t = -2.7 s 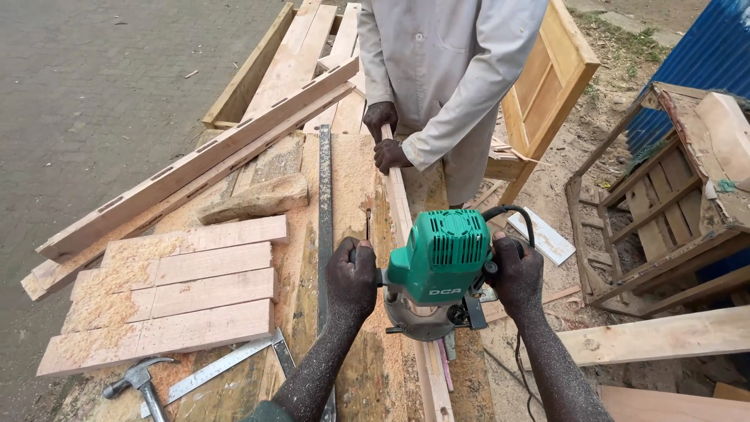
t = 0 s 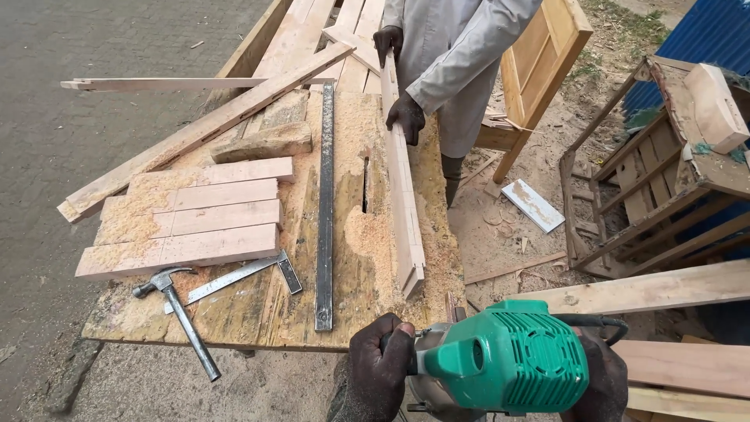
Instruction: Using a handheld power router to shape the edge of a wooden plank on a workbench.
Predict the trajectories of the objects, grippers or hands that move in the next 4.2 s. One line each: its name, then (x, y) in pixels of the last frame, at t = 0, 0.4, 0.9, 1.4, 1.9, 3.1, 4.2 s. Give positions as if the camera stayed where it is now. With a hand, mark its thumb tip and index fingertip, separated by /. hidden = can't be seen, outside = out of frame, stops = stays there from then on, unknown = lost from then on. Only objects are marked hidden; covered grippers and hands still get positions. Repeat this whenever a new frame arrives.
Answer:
green DCA power router: (490, 363) (442, 279) (422, 239) (416, 242) (415, 244) (411, 242) (425, 290)
left hand: (405, 326)/(395, 356) (364, 247)/(370, 276) (352, 205)/(359, 229) (344, 210)/(355, 232) (343, 211)/(354, 233) (342, 214)/(354, 237) (342, 256)/(354, 280)
right hand: (577, 330)/(561, 326) (515, 251)/(502, 268) (480, 212)/(475, 228) (473, 215)/(466, 239) (472, 217)/(466, 240) (468, 226)/(465, 244) (487, 260)/(482, 285)

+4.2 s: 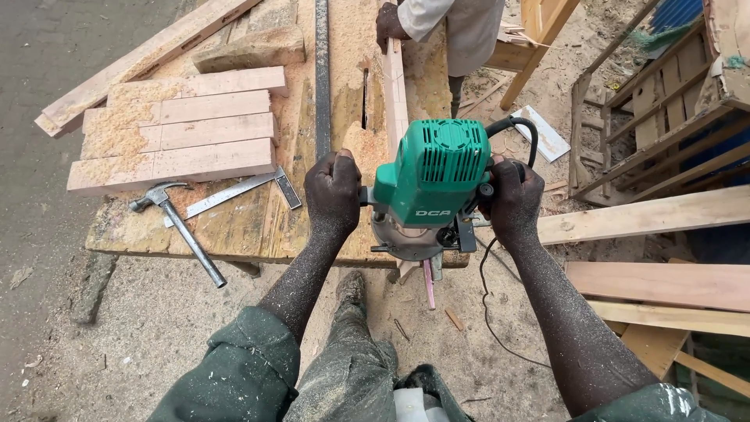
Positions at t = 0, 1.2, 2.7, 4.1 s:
green DCA power router: (430, 188) (429, 191) (419, 155) (410, 173)
left hand: (344, 148)/(357, 177) (346, 159)/(361, 184) (338, 121)/(351, 147) (322, 140)/(339, 165)
right hand: (497, 157)/(489, 184) (490, 169)/(484, 191) (480, 128)/(472, 155) (473, 148)/(471, 172)

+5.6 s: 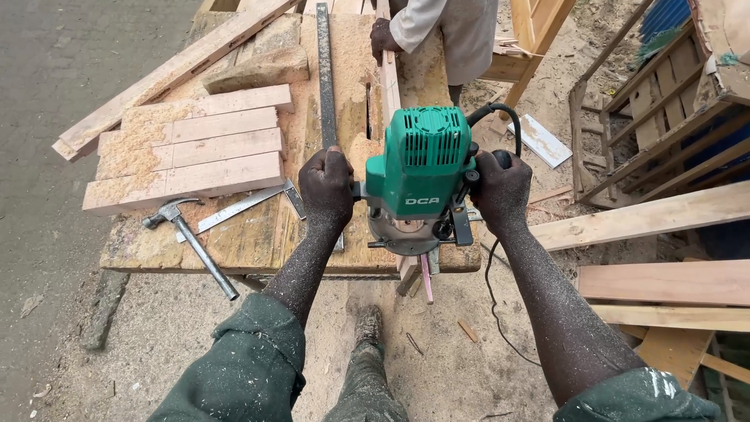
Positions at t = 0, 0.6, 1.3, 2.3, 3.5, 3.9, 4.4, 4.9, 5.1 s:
green DCA power router: (418, 176) (415, 158) (417, 166) (413, 153) (418, 178) (413, 146) (422, 179) (419, 179) (420, 166)
left hand: (331, 148)/(347, 170) (332, 127)/(345, 148) (331, 137)/(346, 160) (336, 125)/(350, 146) (336, 152)/(352, 174) (339, 120)/(352, 141) (336, 149)/(350, 170) (340, 151)/(355, 171) (342, 141)/(356, 162)
right hand: (486, 157)/(489, 175) (469, 139)/(471, 155) (480, 149)/(485, 163) (469, 141)/(470, 148) (477, 164)/(484, 179) (465, 136)/(469, 150) (483, 164)/(486, 175) (477, 167)/(478, 174) (474, 154)/(476, 164)

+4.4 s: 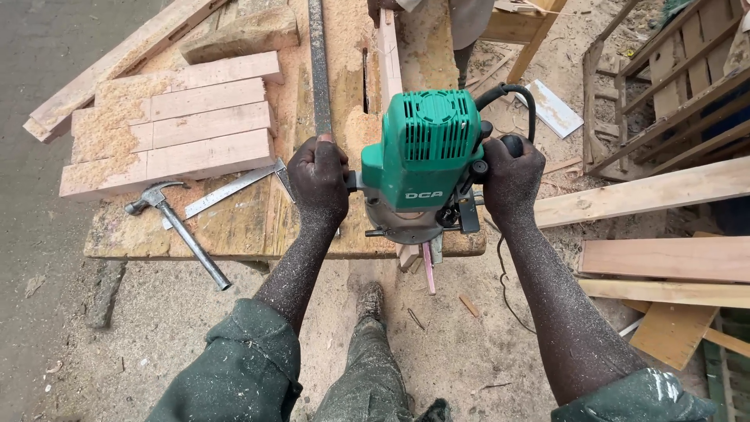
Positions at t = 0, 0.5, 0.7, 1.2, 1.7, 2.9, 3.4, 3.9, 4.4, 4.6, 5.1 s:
green DCA power router: (423, 164) (420, 163) (421, 147) (415, 113) (411, 51) (417, 65) (414, 71) (413, 79) (413, 76) (413, 49) (409, 25)
left hand: (322, 133)/(340, 156) (329, 133)/(347, 156) (331, 121)/(348, 145) (329, 83)/(346, 108) (323, 13)/(339, 45) (337, 27)/(349, 53) (330, 39)/(341, 63) (335, 41)/(345, 68) (327, 34)/(342, 60) (325, 12)/(338, 39) outside/(337, 17)
right hand: (493, 145)/(496, 157) (485, 147)/(486, 155) (482, 132)/(484, 143) (477, 95)/(482, 113) (480, 18)/(473, 48) (484, 49)/(476, 67) (488, 52)/(482, 71) (475, 60)/(475, 74) (478, 55)/(477, 72) (475, 25)/(473, 47) (468, 4)/(464, 27)

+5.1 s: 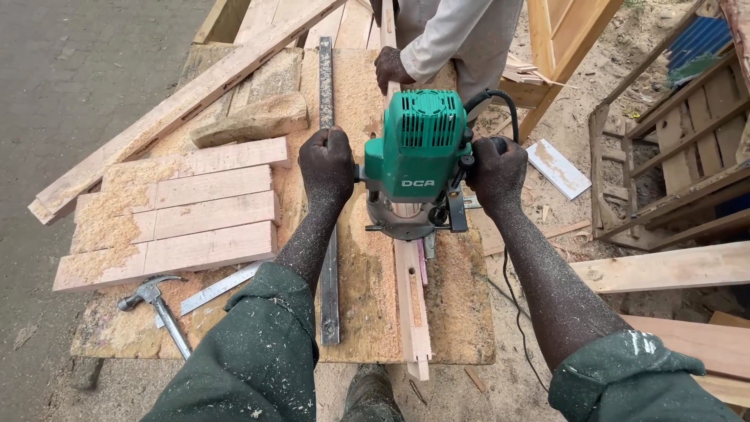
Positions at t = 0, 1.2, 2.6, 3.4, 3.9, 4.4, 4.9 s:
green DCA power router: (416, 161) (416, 159) (416, 161) (419, 193) (416, 179) (412, 167) (411, 156)
left hand: (331, 129)/(344, 151) (332, 128)/(341, 150) (330, 129)/(340, 150) (332, 164)/(341, 185) (333, 150)/(343, 171) (331, 141)/(342, 160) (330, 128)/(339, 147)
right hand: (477, 141)/(473, 161) (477, 142)/(474, 158) (473, 142)/(471, 163) (491, 175)/(489, 189) (485, 162)/(484, 176) (477, 151)/(476, 165) (473, 136)/(472, 152)

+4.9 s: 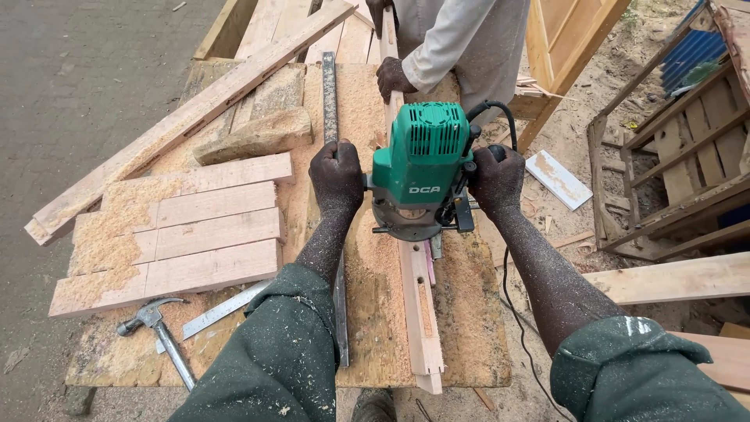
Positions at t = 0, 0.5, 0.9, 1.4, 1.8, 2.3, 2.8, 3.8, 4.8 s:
green DCA power router: (422, 169) (429, 187) (433, 211) (425, 188) (420, 170) (433, 205) (437, 212) (432, 206) (426, 173)
left hand: (340, 141)/(349, 161) (339, 159)/(349, 181) (339, 182)/(352, 203) (341, 161)/(353, 180) (339, 143)/(350, 161) (341, 176)/(354, 194) (344, 183)/(356, 203) (342, 185)/(354, 201) (344, 150)/(353, 165)
right hand: (485, 148)/(483, 164) (495, 170)/(495, 183) (501, 191)/(503, 206) (492, 167)/(493, 184) (484, 151)/(483, 167) (502, 181)/(501, 199) (503, 192)/(503, 210) (496, 185)/(495, 203) (486, 152)/(487, 169)

